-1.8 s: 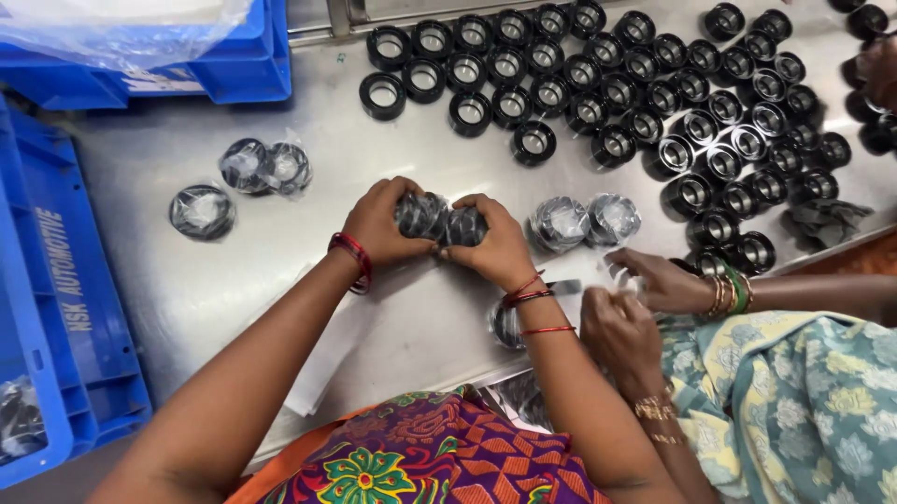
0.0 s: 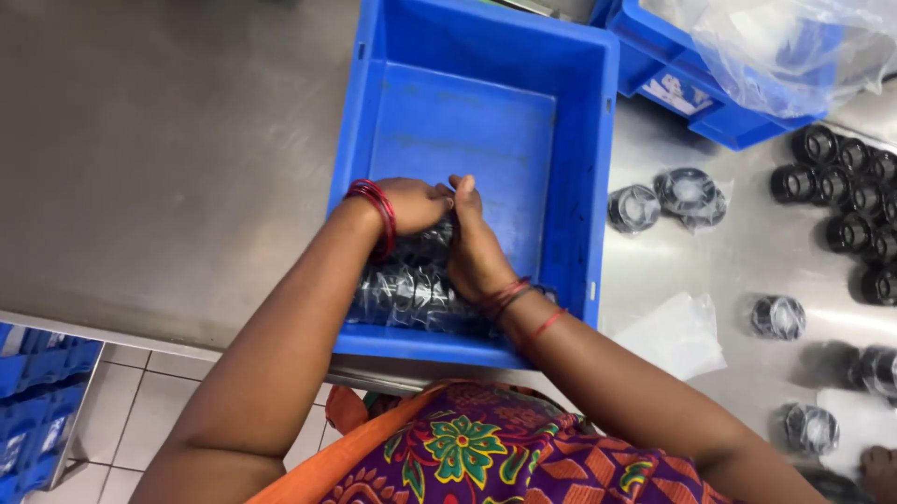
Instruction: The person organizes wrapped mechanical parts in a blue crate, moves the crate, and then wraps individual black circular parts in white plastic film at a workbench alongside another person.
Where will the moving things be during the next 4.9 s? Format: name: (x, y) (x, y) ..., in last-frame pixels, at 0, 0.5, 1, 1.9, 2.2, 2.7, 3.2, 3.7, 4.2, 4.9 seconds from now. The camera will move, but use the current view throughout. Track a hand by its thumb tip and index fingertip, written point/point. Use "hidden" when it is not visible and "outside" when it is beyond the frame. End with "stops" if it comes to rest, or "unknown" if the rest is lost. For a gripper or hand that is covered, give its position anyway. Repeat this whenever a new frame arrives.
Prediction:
row of plastic-wrapped black rings: (425, 241) (431, 269) (436, 293) stops
stack of plastic-wrapped black rings: (684, 192) (684, 192) (684, 192) (652, 228) (633, 213) (645, 250) (577, 306) (531, 321) (519, 326) (505, 298)
plastic-wrapped black ring: (634, 207) (634, 207) (634, 207) (634, 207) (634, 207) (621, 265) (552, 301) hidden hidden hidden
plastic-wrapped black ring: (706, 206) (706, 206) (706, 206) (682, 240) (668, 215) hidden hidden hidden hidden hidden
stack of plastic-wrapped black rings: (877, 370) (877, 370) (793, 348) (799, 381) (799, 389) (820, 322) (661, 333) (572, 341) (559, 341) (557, 301)
right hand: (486, 181)/(455, 179) (529, 315)/(546, 241) (783, 366)/(775, 324) (776, 398)/(778, 356) (776, 408)/(787, 364) (754, 342)/(790, 290) (597, 354)/(639, 250) (529, 364)/(571, 284) (566, 323)/(554, 279) (552, 296)/(558, 271)

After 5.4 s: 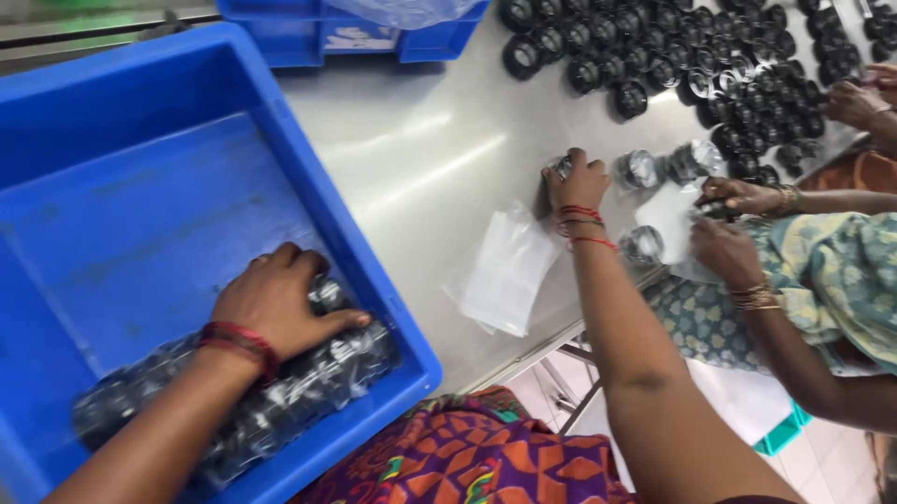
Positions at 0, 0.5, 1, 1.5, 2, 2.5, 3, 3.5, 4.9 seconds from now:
stack of plastic-wrapped black rings: (273, 325) (281, 364) (239, 390) hidden hidden hidden (382, 243) stops
stack of plastic-wrapped black rings: (325, 295) (304, 352) (286, 361) (461, 176) stops
plastic-wrapped black ring: (563, 171) (324, 321) (304, 330) hidden hidden hidden hidden hidden (327, 282)
stack of plastic-wrapped black rings: (692, 161) (692, 161) (692, 161) (622, 183) (609, 158) (435, 210) (493, 147) (492, 88) (492, 88)
plastic-wrapped black ring: (636, 171) (636, 171) (636, 171) (636, 171) (604, 192) (420, 195) (465, 153) (459, 99) (459, 99)
black metal ring: (584, 73) (584, 73) (584, 73) (584, 73) (584, 73) (584, 73) (584, 73) (557, 69) (556, 166)
small clear plastic bag: hidden hidden hidden hidden hidden hidden hidden (482, 235) (480, 182)
left hand: (362, 323)/(319, 267) (355, 347)/(326, 294) (326, 336)/(280, 304) (391, 257)/(389, 210) (584, 213)/(590, 169) (376, 242)/(360, 207) (404, 221)/(380, 161) (480, 273)/(474, 260) (509, 199)/(507, 193)
right hand: (543, 174)/(575, 153) (351, 300)/(315, 278) (480, 302)/(457, 259) (610, 190)/(596, 152) (588, 190)/(582, 150) (575, 191)/(563, 168) (544, 181)/(519, 169) (524, 104)/(547, 68) (524, 216)/(517, 188)

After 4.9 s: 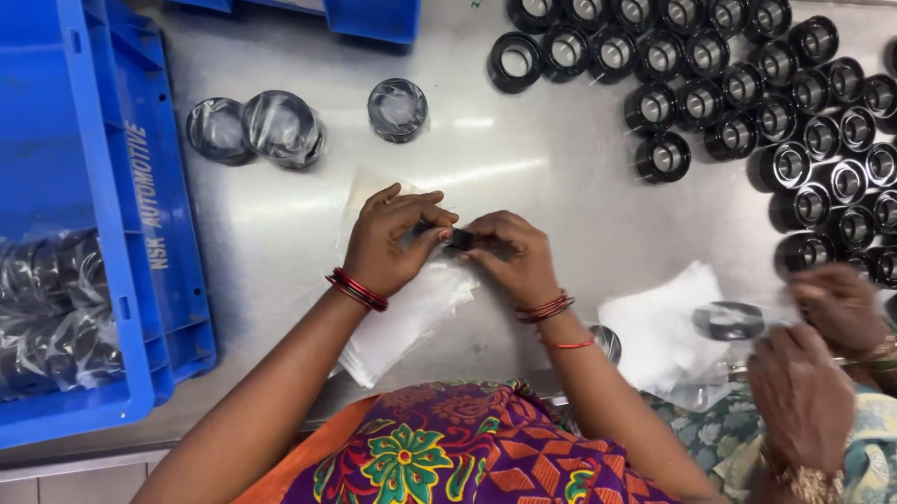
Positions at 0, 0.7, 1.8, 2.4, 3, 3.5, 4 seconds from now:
black metal ring: (454, 238) (433, 217) (433, 212) (439, 129) (427, 145) stops
black metal ring: (514, 62) (514, 62) (514, 62) (514, 62) (546, 173) (488, 266) (456, 272)
small clear plastic bag: (395, 213) (434, 231) (441, 221) (438, 129) (427, 145) stops
small clear plastic bag: hidden hidden hidden (441, 277) (422, 266) (424, 233) (453, 230)
left hand: (448, 238)/(449, 230) (418, 196)/(422, 195) (446, 259)/(441, 247) (452, 278)/(451, 261) (461, 260)/(466, 265) (460, 262)/(461, 257) (440, 235)/(447, 231)
right hand: (465, 261)/(469, 227) (467, 233)/(469, 226) (443, 212)/(444, 196) (451, 151)/(447, 129) (541, 213)/(529, 145) (486, 272)/(493, 235) (455, 262)/(488, 220)

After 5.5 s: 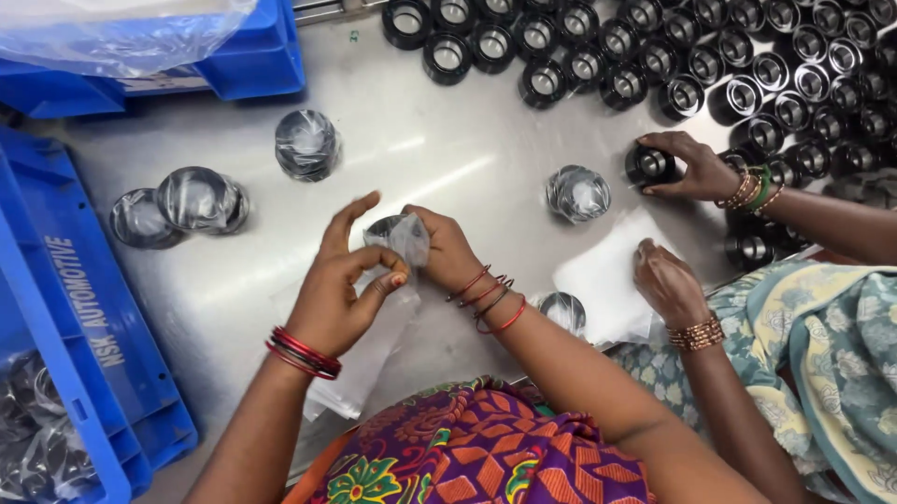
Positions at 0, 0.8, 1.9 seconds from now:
black metal ring: (394, 237) (459, 201) (367, 212)
black metal ring: (447, 57) (447, 57) (420, 131)
small clear plastic bag: (404, 241) (459, 202) (367, 212)
small clear plastic bag: hidden (353, 267) (330, 286)
left hand: (401, 279)/(394, 266) (401, 301)/(405, 280) (395, 283)/(392, 285)
right hand: (394, 250)/(395, 237) (457, 216)/(455, 194) (426, 153)/(448, 110)

